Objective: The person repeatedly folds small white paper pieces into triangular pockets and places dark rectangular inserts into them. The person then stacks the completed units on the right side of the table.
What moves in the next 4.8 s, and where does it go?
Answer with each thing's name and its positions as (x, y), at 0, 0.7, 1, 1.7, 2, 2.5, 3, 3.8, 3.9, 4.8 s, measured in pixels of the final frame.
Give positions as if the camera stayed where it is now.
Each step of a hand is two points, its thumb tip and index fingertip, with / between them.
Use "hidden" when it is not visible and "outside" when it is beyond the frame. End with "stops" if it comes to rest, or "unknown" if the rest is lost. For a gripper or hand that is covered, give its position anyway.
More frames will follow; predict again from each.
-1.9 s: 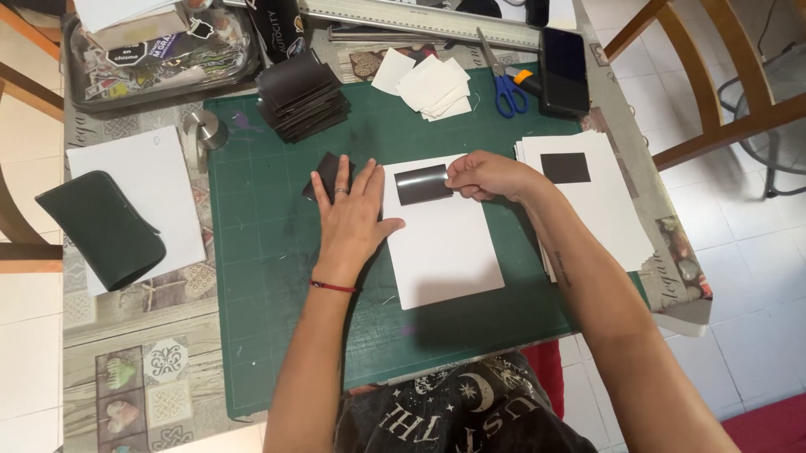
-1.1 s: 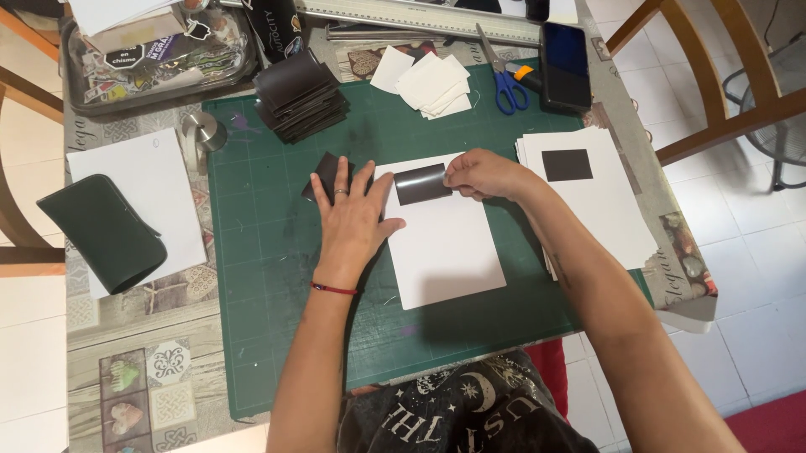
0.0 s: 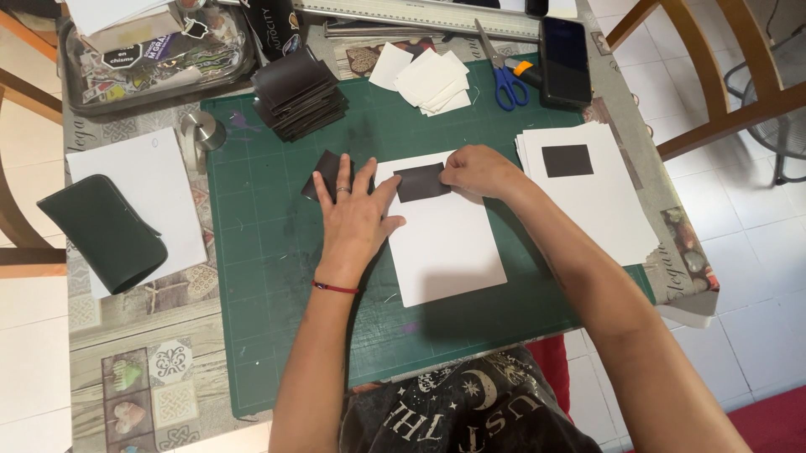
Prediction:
dark rectangular magnet piece: (422, 182) (424, 184) (421, 184) (413, 185) (416, 187) (422, 184) (424, 181) (570, 157) (568, 160) (582, 157)
white paper sheet: (443, 230) (443, 230) (443, 230) (443, 230) (443, 230) (443, 230) (447, 224) (586, 199) (584, 203) (599, 204)
left hand: (402, 224)/(397, 181) (402, 224)/(400, 192) (402, 224)/(400, 192) (400, 225)/(385, 173) (398, 223)/(382, 171) (400, 224)/(383, 172) (405, 224)/(380, 161) (398, 212)/(370, 167) (395, 208)/(367, 166) (334, 190)/(324, 195)
right hand: (443, 177)/(451, 187) (437, 176)/(460, 183) (453, 180)/(452, 170) (400, 198)/(393, 182) (421, 198)/(417, 172) (470, 191)/(476, 168) (473, 205)/(483, 196) (617, 166)/(620, 169) (611, 168)/(622, 170) (512, 161)/(521, 145)

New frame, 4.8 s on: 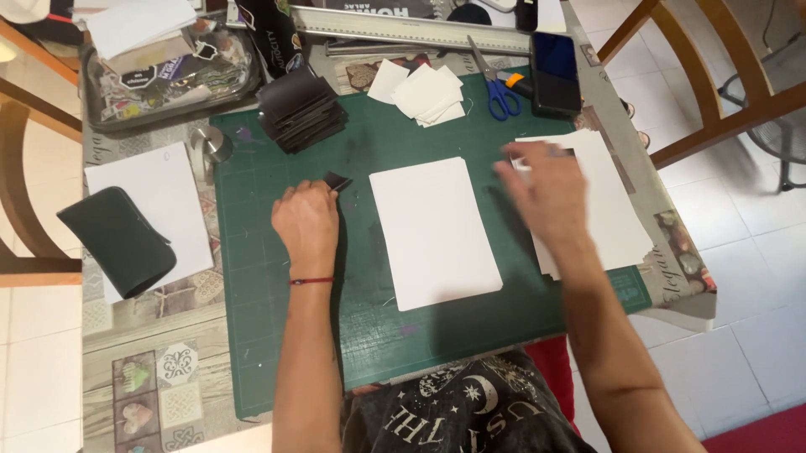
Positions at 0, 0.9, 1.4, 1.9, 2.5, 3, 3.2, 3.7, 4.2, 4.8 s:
dark rectangular magnet piece: (332, 184) (422, 163) (427, 165) (429, 163) stops
small white backing paper: hidden (423, 160) (429, 159) (433, 157) stops
left hand: (334, 198)/(324, 203) (395, 186)/(397, 172) (423, 196)/(422, 170) (451, 216)/(433, 163) (449, 224)/(434, 167) stops
right hand: (500, 164)/(509, 149) (444, 164)/(441, 152) (426, 180)/(428, 172) (435, 175)/(432, 172) (437, 172)/(435, 169) (435, 174)/(436, 170) (435, 173)/(436, 169) stops

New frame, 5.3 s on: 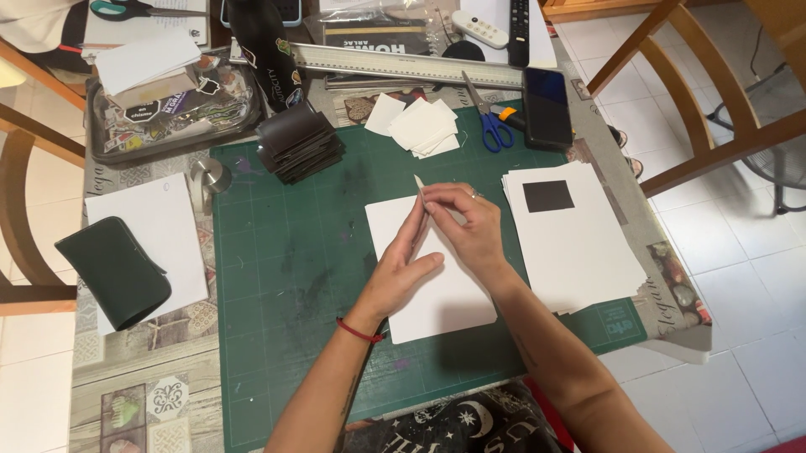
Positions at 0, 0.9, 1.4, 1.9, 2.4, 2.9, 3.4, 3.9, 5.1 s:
dark rectangular magnet piece: (419, 190) (423, 193) (413, 204) (405, 207) (394, 199) (367, 180) (383, 189) (427, 205) (409, 219)
small white backing paper: (421, 187) (423, 190) (414, 203) (412, 206) (402, 201) (439, 123) (413, 120) stops
left hand: (445, 258)/(423, 196) (457, 262)/(428, 197) (412, 224)/(412, 216) (398, 214)/(402, 213) (391, 213)/(392, 212) (349, 197)/(353, 196) (368, 201)/(374, 201) (395, 253)/(357, 194) unknown
right hand: (428, 204)/(425, 198) (431, 206)/(433, 208) (419, 216)/(420, 218) (422, 201)/(426, 201) (403, 211)/(404, 206) (444, 111)/(442, 110) (407, 199)/(405, 193) (442, 190)/(440, 185) (416, 205)/(412, 205)

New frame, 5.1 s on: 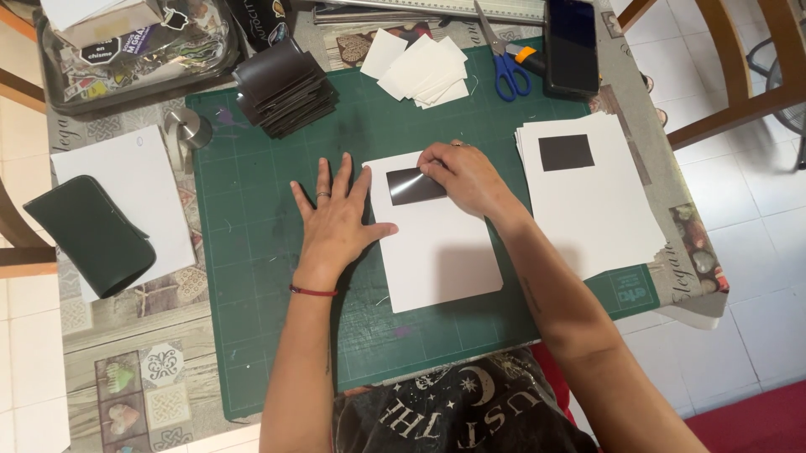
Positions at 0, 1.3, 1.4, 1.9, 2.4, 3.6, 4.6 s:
right hand: (424, 169)/(419, 169) (420, 178)/(421, 169) (420, 178)/(421, 167) (438, 178)/(432, 168) (452, 187)/(444, 173) (471, 195)/(482, 176) (495, 188)/(490, 183)

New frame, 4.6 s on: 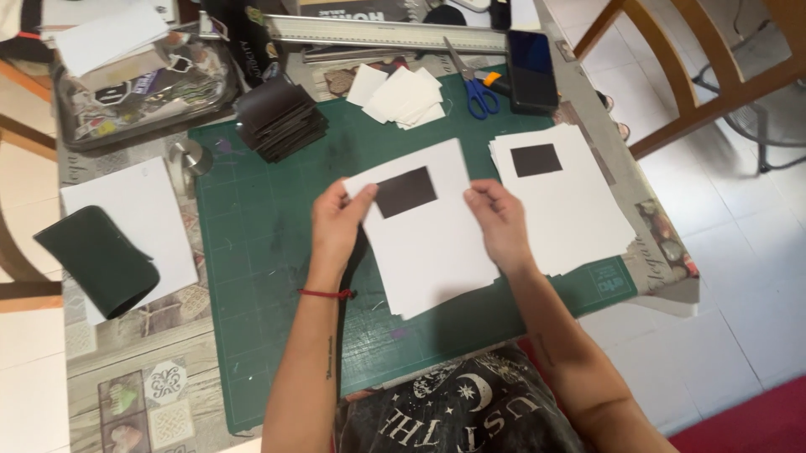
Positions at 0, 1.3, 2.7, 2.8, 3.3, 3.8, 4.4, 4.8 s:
dark rectangular magnet piece: (405, 191) (538, 163) stops
white paper sheet: (423, 226) (563, 200) stops
small bunch of dark magnet pieces: hidden hidden (265, 108) (265, 110) (295, 125) (303, 170) (305, 172) (312, 167)
dark rectangular magnet piece: hidden hidden hidden hidden hidden hidden (300, 168) (349, 170)
left hand: (377, 190)/(371, 183) (335, 190)/(333, 177) (329, 191)/(333, 195) (329, 190)/(334, 194) (289, 174)/(306, 188) (259, 177)/(280, 191) (253, 176)/(275, 187) (337, 174)/(338, 164)
right hand: (472, 193)/(467, 190) (467, 227)/(483, 183) (292, 123)/(251, 84) (295, 120)/(260, 85) (313, 143)/(284, 99) (322, 177)/(306, 163) (329, 152)/(331, 147) (362, 168)/(364, 149)

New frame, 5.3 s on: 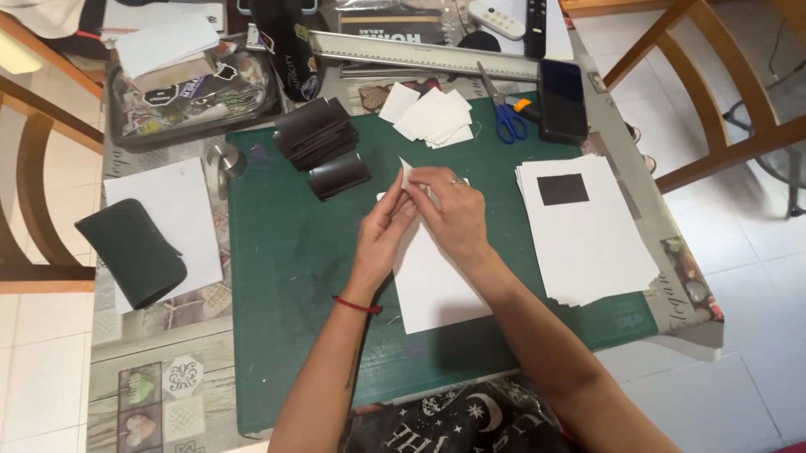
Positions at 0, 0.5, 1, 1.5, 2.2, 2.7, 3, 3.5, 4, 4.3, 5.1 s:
dark rectangular magnet piece: (405, 175) (406, 174) (405, 174) (408, 174) (413, 180) (404, 182) (403, 181) (405, 179) (408, 179) (412, 182) (413, 195)
left hand: (410, 209)/(399, 168) (423, 223)/(404, 173) (424, 227)/(405, 173) (423, 227)/(405, 174) (409, 210)/(409, 180) (400, 204)/(400, 180) (407, 207)/(400, 174) (416, 220)/(401, 174) (417, 218)/(405, 173) (413, 216)/(409, 176) (394, 204)/(403, 191)

